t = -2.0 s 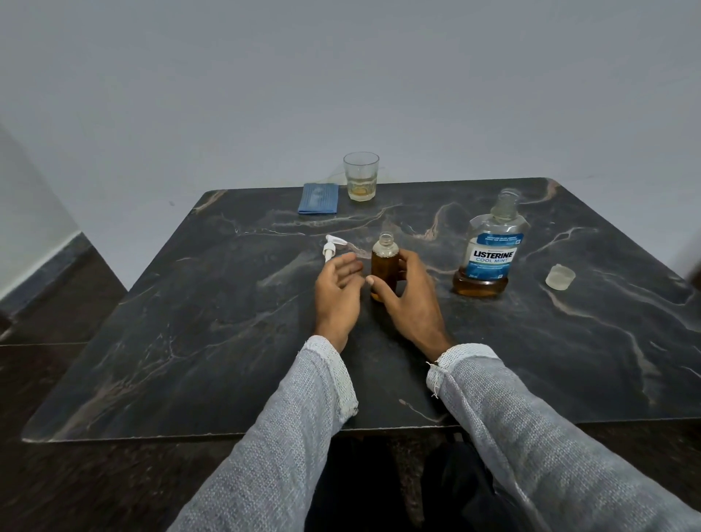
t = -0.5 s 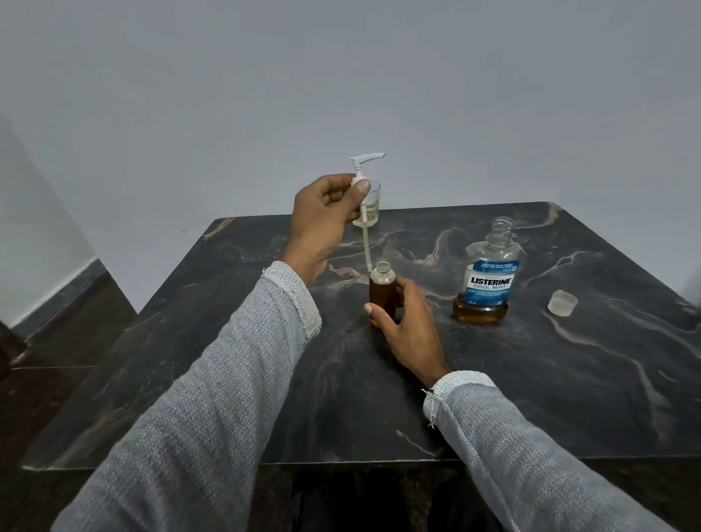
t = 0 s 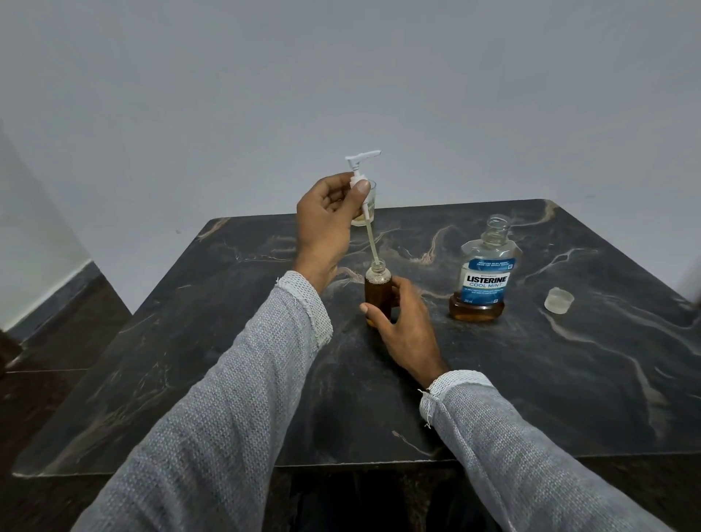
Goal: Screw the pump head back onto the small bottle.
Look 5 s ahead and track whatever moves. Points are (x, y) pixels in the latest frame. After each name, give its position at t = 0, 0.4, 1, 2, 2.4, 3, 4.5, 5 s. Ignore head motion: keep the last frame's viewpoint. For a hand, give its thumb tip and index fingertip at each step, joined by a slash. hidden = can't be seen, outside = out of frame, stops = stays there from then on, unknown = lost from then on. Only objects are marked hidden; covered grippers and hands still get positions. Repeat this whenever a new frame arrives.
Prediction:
white pump head: (358, 178) (377, 227) (379, 257) stops
left hand: (364, 185)/(355, 177) (381, 234)/(376, 222) (377, 264)/(375, 246) (387, 263)/(379, 251) (384, 263)/(378, 249) (388, 265)/(377, 253) (375, 268)/(369, 245) (437, 309)/(436, 294)
right hand: (363, 304)/(385, 275) (362, 304)/(383, 276) (364, 306)/(382, 279) (365, 306)/(383, 279) (365, 306)/(381, 278) (366, 306)/(382, 278) (370, 300)/(399, 270) (464, 307)/(472, 316)

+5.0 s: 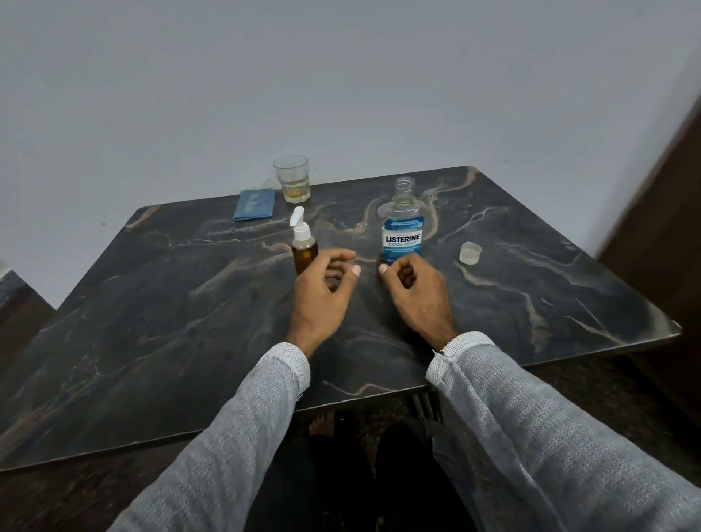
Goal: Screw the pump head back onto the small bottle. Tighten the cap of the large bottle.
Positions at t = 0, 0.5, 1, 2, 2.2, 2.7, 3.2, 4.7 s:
translucent bottle cap: (470, 253) (470, 253) (452, 248) (405, 187) (405, 182) (403, 186) (400, 187) hidden
left hand: (357, 268)/(354, 255) (411, 258)/(383, 233) (401, 263)/(388, 243) stops
right hand: (383, 265)/(391, 273) (450, 255)/(473, 233) (439, 252)/(457, 222) (395, 200)/(397, 177) (384, 190)/(408, 173) (389, 189)/(396, 180) (389, 190)/(399, 186) (386, 178)/(411, 188)

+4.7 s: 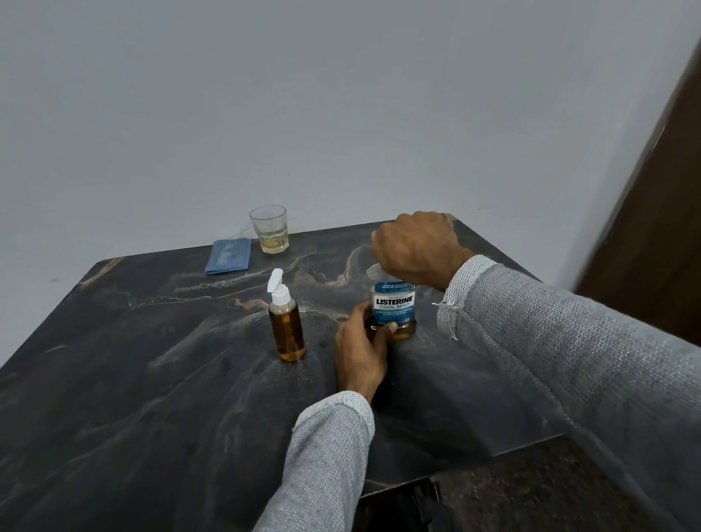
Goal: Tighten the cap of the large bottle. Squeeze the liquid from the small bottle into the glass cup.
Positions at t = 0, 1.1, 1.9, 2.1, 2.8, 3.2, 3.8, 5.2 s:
large Listerine bottle: (392, 299) (395, 296) (418, 292) (457, 285) (484, 275) (482, 271) (484, 272) (479, 274)
translucent bottle cap: hidden (396, 249) (420, 243) (465, 239) (498, 230) (494, 227) stops
left hand: (393, 320)/(374, 298) (389, 328)/(379, 306) (397, 332)/(384, 307) (397, 330)/(383, 307) (384, 320)/(373, 303) (385, 321)/(373, 303) (383, 321)/(371, 303) (284, 358)/(261, 324)
right hand: (371, 235)/(397, 245) (371, 313)/(400, 278) (387, 308)/(424, 282) (425, 295)/(464, 276) (467, 299)/(489, 285) (464, 295)/(488, 286) (461, 306)/(495, 281) (262, 336)/(288, 298)

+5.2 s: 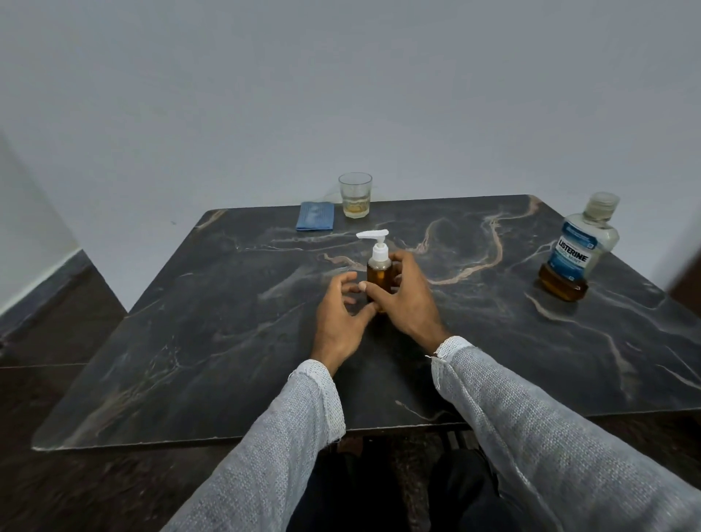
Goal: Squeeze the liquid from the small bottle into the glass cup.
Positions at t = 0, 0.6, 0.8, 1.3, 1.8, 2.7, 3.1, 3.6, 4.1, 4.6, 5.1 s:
white pump head: (380, 248) (411, 228) (422, 209) (403, 176) (399, 183) (416, 229) (417, 239) (392, 239) (390, 236) (398, 238) (380, 241)
small clear bottle of amber liquid: (379, 279) (406, 265) (416, 248) (401, 211) (398, 212) (416, 264) (418, 272) (398, 267) (397, 265) (410, 297) (403, 302)
clear glass cup: (355, 195) (355, 195) (355, 195) (355, 195) (356, 193) (365, 253) (368, 259) (365, 257) stops
left hand: (375, 306)/(356, 274) (376, 289)/(362, 260) (366, 248)/(349, 228) (363, 205)/(333, 191) (371, 204)/(343, 189) (386, 274)/(352, 243) (390, 278)/(352, 248) (391, 272)/(361, 249) stops
right hand: (360, 283)/(383, 254) (388, 262)/(425, 198) (398, 240)/(431, 180) (387, 201)/(409, 153) (384, 206)/(403, 162) (398, 255)/(417, 202) (399, 263)/(415, 210) (382, 256)/(386, 213) (380, 251)/(380, 218) (387, 252)/(389, 222) (366, 251)/(372, 233)

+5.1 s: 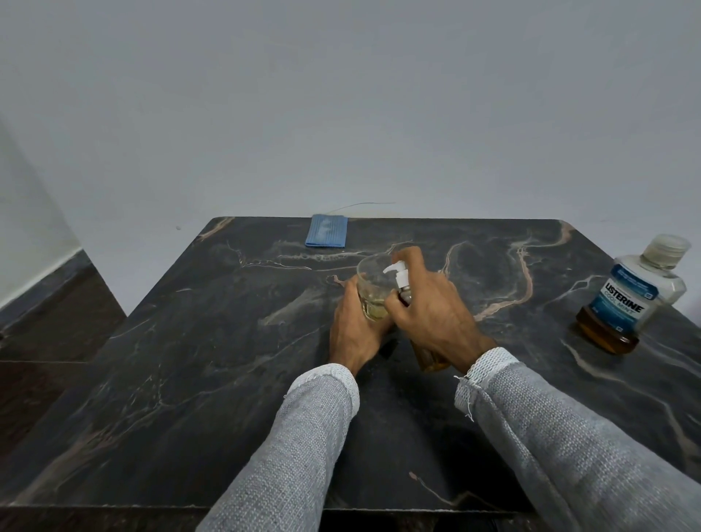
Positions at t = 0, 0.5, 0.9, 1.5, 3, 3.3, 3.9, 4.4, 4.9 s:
white pump head: (401, 275) (422, 270) (443, 269) (453, 280) (459, 273) (457, 247) (432, 197) (423, 183) (425, 183)
small clear bottle of amber liquid: (423, 349) (431, 342) (437, 309) (441, 313) (447, 312) (447, 284) (426, 227) (418, 211) (421, 210)
clear glass cup: (377, 287) (380, 287) (383, 286) (383, 287) (383, 287) (382, 268) (374, 218) (375, 209) (376, 209)
left hand: (409, 313)/(374, 278) (410, 312)/(369, 277) (408, 313)/(366, 274) (408, 314)/(367, 274) (404, 314)/(365, 279) (400, 294)/(369, 269) (388, 236)/(363, 218) (389, 228)/(363, 214) (385, 227)/(364, 215)
right hand: (383, 287)/(392, 265) (407, 282)/(415, 255) (399, 298)/(436, 240) (419, 310)/(447, 277) (432, 325)/(452, 293) (431, 300)/(449, 272) (414, 242)/(427, 223) (408, 227)/(422, 205) (408, 222)/(423, 213)

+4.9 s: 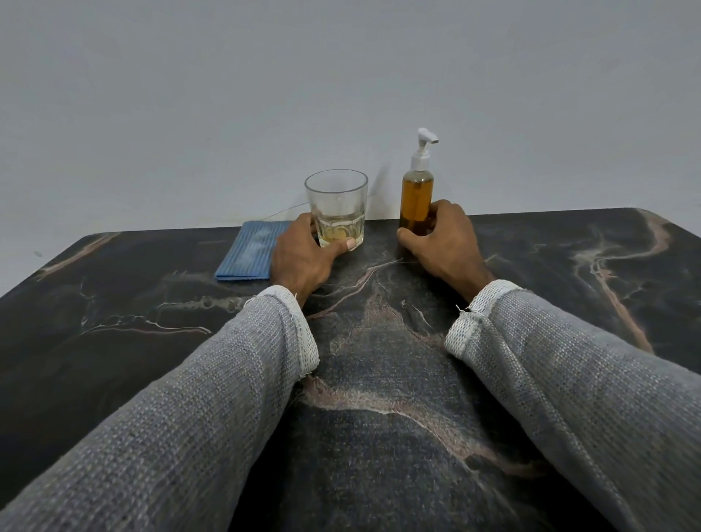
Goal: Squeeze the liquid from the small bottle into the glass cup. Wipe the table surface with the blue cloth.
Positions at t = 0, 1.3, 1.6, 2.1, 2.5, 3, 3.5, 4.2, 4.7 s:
large Listerine bottle: outside outside outside outside outside outside outside outside (591, 273)
translucent bottle cap: outside outside outside outside outside outside outside outside (639, 181)
left hand: (356, 237)/(323, 218) (356, 239)/(324, 221) (356, 239)/(324, 221) (356, 245)/(318, 227) (388, 339)/(339, 280) outside/(566, 476) outside/(560, 474) (531, 530)/(476, 434) (437, 362)/(413, 312)
right hand: (395, 226)/(420, 209) (395, 234)/(421, 210) (395, 233)/(421, 209) (399, 232)/(450, 191) (475, 301)/(502, 269) outside outside outside (571, 323)/(596, 267)

